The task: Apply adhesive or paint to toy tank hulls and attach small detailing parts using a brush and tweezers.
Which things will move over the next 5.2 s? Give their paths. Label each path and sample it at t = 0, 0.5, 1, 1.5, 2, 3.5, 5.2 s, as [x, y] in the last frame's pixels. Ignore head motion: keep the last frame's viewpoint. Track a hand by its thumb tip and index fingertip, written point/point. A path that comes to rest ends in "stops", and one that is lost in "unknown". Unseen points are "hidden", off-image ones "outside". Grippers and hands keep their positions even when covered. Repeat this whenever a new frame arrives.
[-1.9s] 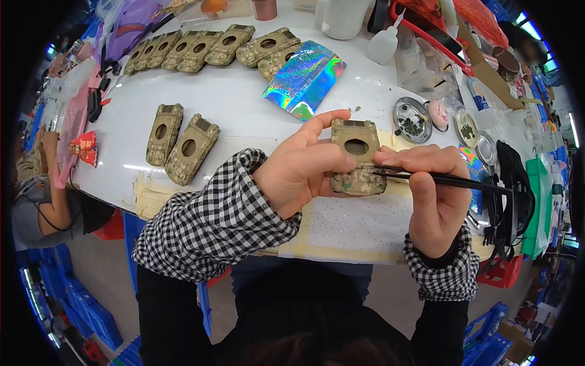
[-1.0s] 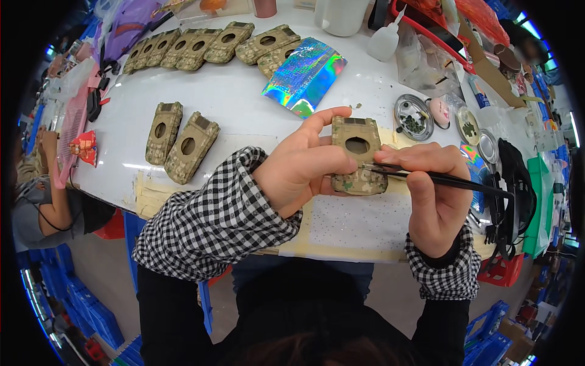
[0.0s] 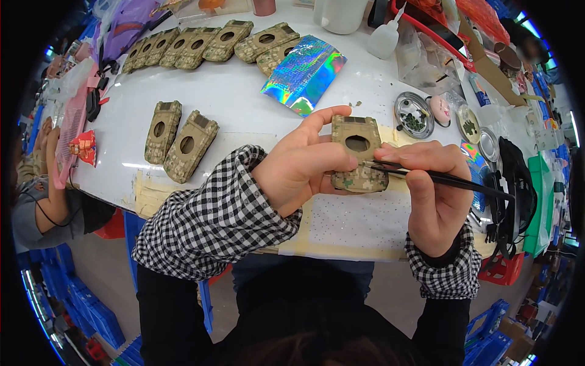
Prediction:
camouflage toy tank hull: [359, 155] [356, 150] [352, 145] [351, 146] [356, 156] [350, 148] [346, 147]
black tweezers: [441, 179] [460, 170] [471, 191] [440, 187] [447, 186] [437, 182] [442, 245]
left hand: [350, 158]/[349, 116] [348, 151]/[350, 114] [344, 144]/[343, 110] [344, 138]/[345, 110] [349, 155]/[352, 118] [344, 144]/[347, 109] [339, 141]/[348, 107]
right hand: [402, 174]/[401, 161] [450, 167]/[438, 147] [453, 172]/[451, 165] [418, 172]/[425, 159] [410, 173]/[417, 160] [419, 164]/[428, 153] [421, 244]/[419, 241]

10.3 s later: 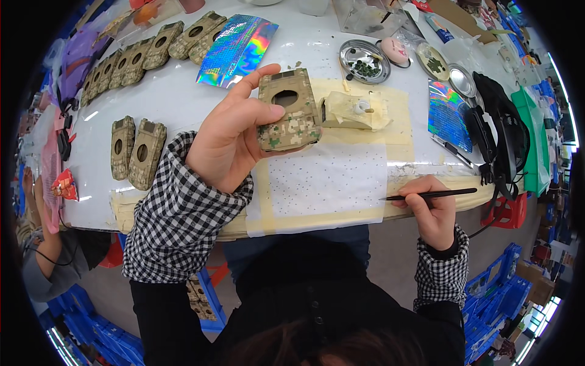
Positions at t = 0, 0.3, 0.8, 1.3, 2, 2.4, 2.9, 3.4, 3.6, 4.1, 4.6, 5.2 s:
camouflage toy tank hull: hidden [288, 110] [288, 109] [289, 110] [291, 112] [299, 118] [305, 127] [306, 130] [305, 130] [304, 128] [297, 122] [295, 118]
black tweezers: [430, 194] [430, 194] [429, 195] [438, 184] [456, 161] [413, 83] [393, 72] [390, 74] [392, 79] [393, 88] [398, 106] [391, 85]

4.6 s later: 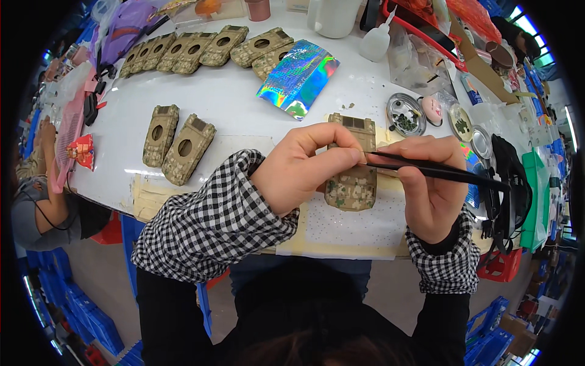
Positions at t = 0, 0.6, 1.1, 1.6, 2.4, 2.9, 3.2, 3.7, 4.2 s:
black tweezers: [437, 170] [436, 152] [437, 152] [438, 150] [442, 170] [440, 176] [438, 179] [436, 182] [433, 184]
left hand: [353, 153]/[357, 161] [356, 150]/[363, 155] [357, 152]/[362, 157] [358, 152]/[364, 158] [351, 166]/[362, 148] stops
right hand: [392, 169]/[402, 151] [418, 146]/[414, 140] [420, 144]/[415, 140] [425, 142]/[416, 139] [418, 169]/[415, 162] [404, 177]/[403, 166] [398, 181]/[400, 169] [396, 183]/[400, 169] [393, 186]/[402, 171]

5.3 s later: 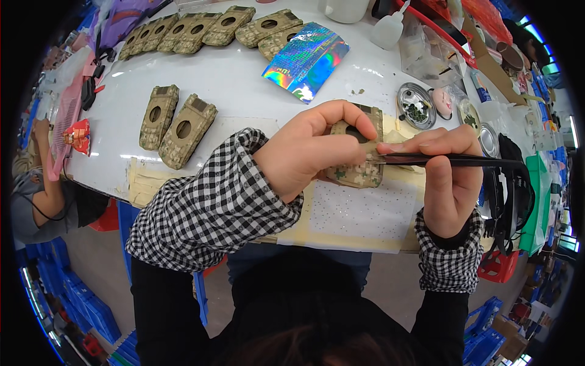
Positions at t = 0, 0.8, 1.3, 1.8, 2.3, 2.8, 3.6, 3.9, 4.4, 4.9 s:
camouflage toy tank hull: [356, 145] [355, 144] [352, 141] [355, 153] [355, 155] [355, 156] [349, 135] stops
black tweezers: [448, 160] [472, 157] [441, 180] [460, 181] [443, 176] [441, 175] [439, 166] [435, 218] [394, 212] [393, 209]
left hand: [358, 155]/[368, 136] [355, 140]/[367, 131] [350, 129]/[367, 128] [354, 154]/[368, 141] [356, 158]/[370, 146] [356, 157]/[370, 144] [347, 134]/[362, 121] [348, 129]/[362, 117] stops
right hand: [439, 159]/[427, 147] [456, 156]/[450, 141] [422, 161]/[427, 148] [418, 173]/[429, 158] [411, 161]/[409, 155] [404, 160]/[403, 155] [424, 149]/[433, 141] [411, 231]/[436, 173] [362, 217]/[365, 207] [360, 215]/[363, 209]

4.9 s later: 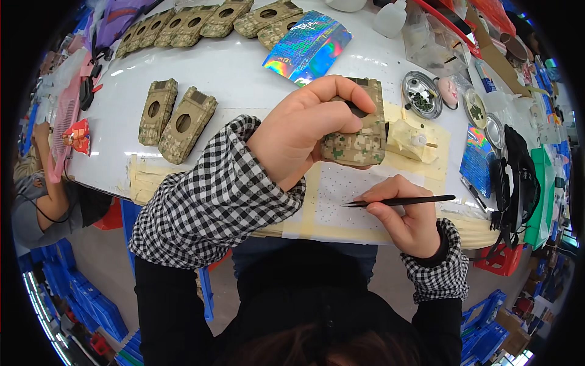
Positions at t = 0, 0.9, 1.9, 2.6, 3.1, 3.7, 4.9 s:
camouflage toy tank hull: [355, 122] [355, 123] [355, 124] [353, 120] [353, 122] [353, 120] [366, 153]
black tweezers: [400, 201] [398, 201] hidden [400, 199] [398, 200] [418, 198] [469, 165]
left hand: [356, 118]/[367, 105] [357, 118]/[368, 106] [355, 121]/[368, 107] [354, 116]/[370, 100] [353, 118]/[370, 101] [353, 121]/[352, 76] [368, 164]/[376, 110]

